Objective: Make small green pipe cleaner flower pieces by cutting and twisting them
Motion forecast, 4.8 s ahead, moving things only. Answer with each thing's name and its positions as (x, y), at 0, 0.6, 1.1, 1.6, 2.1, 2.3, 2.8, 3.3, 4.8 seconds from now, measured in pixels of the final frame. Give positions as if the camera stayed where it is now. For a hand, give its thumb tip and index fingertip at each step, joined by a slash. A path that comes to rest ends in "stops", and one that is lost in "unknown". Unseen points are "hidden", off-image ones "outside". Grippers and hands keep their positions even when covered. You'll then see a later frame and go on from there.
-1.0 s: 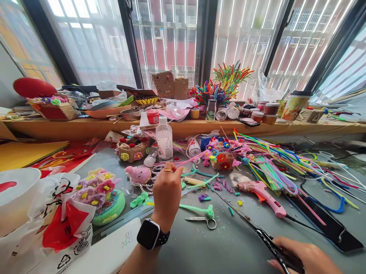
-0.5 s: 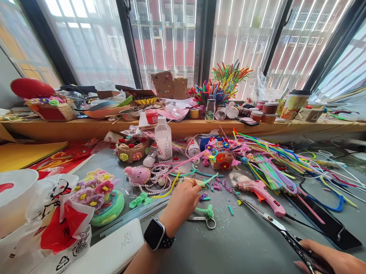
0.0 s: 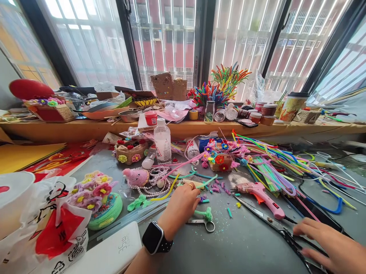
small yellow pipe cleaner piece: (238, 205) hidden hidden hidden hidden hidden hidden hidden (206, 187)
left hand: (199, 200)/(199, 198) (201, 200)/(203, 195) (201, 196)/(201, 198) (201, 195)/(199, 198) (201, 196)/(200, 198) (201, 197)/(200, 199) (200, 197)/(200, 197) (201, 197)/(202, 196) (200, 190)/(203, 191)
right hand: (287, 238)/(280, 232) (227, 199)/(221, 198) (204, 193)/(204, 186) (204, 194)/(203, 197) (204, 195)/(201, 199) (204, 195)/(201, 199) (205, 195)/(202, 200) (205, 194)/(201, 200) (207, 189)/(203, 191)

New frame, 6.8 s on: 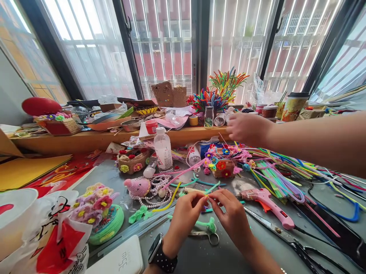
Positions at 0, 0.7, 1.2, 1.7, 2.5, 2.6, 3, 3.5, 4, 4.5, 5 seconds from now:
clear plastic water bottle: (163, 149) (163, 149) (163, 149) (162, 147) (182, 138) (184, 138) (185, 141) (184, 144) stops
small yellow pipe cleaner piece: (206, 196) (206, 198) (205, 200) (210, 201) (213, 167) (214, 167) hidden hidden hidden hidden hidden
left hand: (207, 197)/(210, 202) (205, 203)/(206, 210) (195, 192)/(193, 200) (170, 158)/(158, 153) (191, 149)/(176, 140) (192, 150)/(177, 141) (192, 151)/(177, 142) (192, 151)/(177, 144) stops
right hand: (212, 199)/(208, 200) (210, 202)/(206, 205) (209, 201)/(206, 204) (215, 201)/(211, 205) (197, 183)/(198, 166) (197, 183)/(198, 166) (196, 185)/(196, 169) stops

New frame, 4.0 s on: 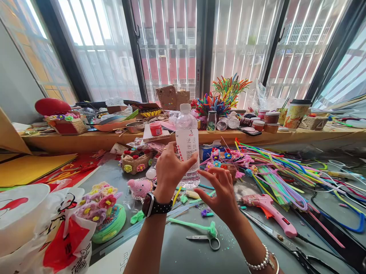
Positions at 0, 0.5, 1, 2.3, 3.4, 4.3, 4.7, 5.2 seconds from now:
clear plastic water bottle: (188, 146) (188, 148) (188, 148) (171, 142) (176, 157) stops
left hand: (195, 154)/(181, 146) (195, 155)/(181, 147) (196, 154)/(182, 148) (175, 157)/(163, 149) (197, 168)/(192, 161) (209, 199)/(211, 197) (213, 206)/(214, 206) (213, 204)/(210, 203)
right hand: (198, 189)/(199, 173) (198, 189)/(200, 173) (199, 189)/(199, 174) (205, 187)/(203, 178) (218, 191)/(214, 187) (218, 203)/(219, 205) (213, 201)/(214, 204) (212, 200)/(212, 203)

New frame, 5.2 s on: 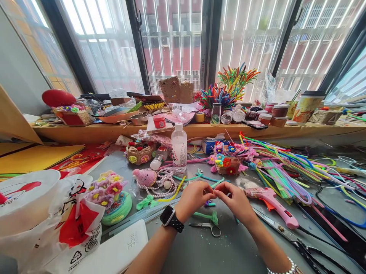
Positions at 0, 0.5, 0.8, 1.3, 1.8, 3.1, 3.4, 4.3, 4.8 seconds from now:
left hand: (215, 194)/(212, 194) (187, 158)/(170, 151) (180, 156)/(170, 152) (191, 167)/(188, 159) (214, 190)/(218, 191) (215, 189)/(217, 192) (213, 190)/(216, 191) (221, 193)/(223, 187) (216, 189)/(215, 190)
right hand: (214, 191)/(214, 194) (217, 189)/(215, 189) (216, 190)/(213, 191) (217, 188)/(216, 180) (216, 188)/(215, 180) (218, 185)/(217, 193) (217, 186)/(217, 194) (222, 183)/(219, 190) (218, 185)/(215, 192)

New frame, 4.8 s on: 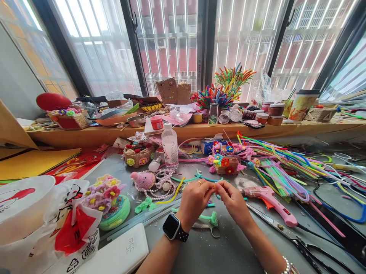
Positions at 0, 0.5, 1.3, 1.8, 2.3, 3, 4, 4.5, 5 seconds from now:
green pipe cleaner flower with stem: (209, 218) (209, 218) (209, 218) (209, 218) (209, 218) (209, 218) (209, 218) (208, 217) (217, 192)
left hand: (215, 189)/(214, 190) (216, 191)/(217, 191) (215, 190)/(216, 189) (213, 188)/(215, 188) (214, 188)/(215, 188) (211, 185)/(211, 185) (213, 188)/(213, 188) (214, 208)/(209, 201) (211, 194)/(213, 196)
right hand: (217, 185)/(214, 193) (218, 185)/(217, 194) (221, 184)/(219, 195) (228, 189)/(226, 191) (287, 215)/(285, 209) (285, 217)/(282, 217) (214, 182)/(215, 190) (219, 180)/(219, 186) (225, 178)/(224, 180)

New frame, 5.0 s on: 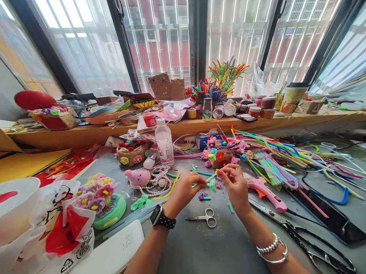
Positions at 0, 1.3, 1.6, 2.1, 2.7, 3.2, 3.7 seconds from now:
green pipe cleaner flower with stem: (210, 184) (206, 178) (201, 178) (195, 175) stops
left hand: (206, 187)/(208, 188) (209, 183)/(209, 178) (207, 177)/(205, 179) (197, 171)/(198, 176) (198, 171)/(199, 175) (196, 169)/(204, 173) (198, 169)/(204, 174)
right hand: (219, 171)/(218, 173) (212, 177)/(210, 177) (210, 180)/(205, 176) (269, 160)/(267, 155) (266, 167)/(265, 161) (224, 171)/(221, 170) (203, 172)/(202, 173)

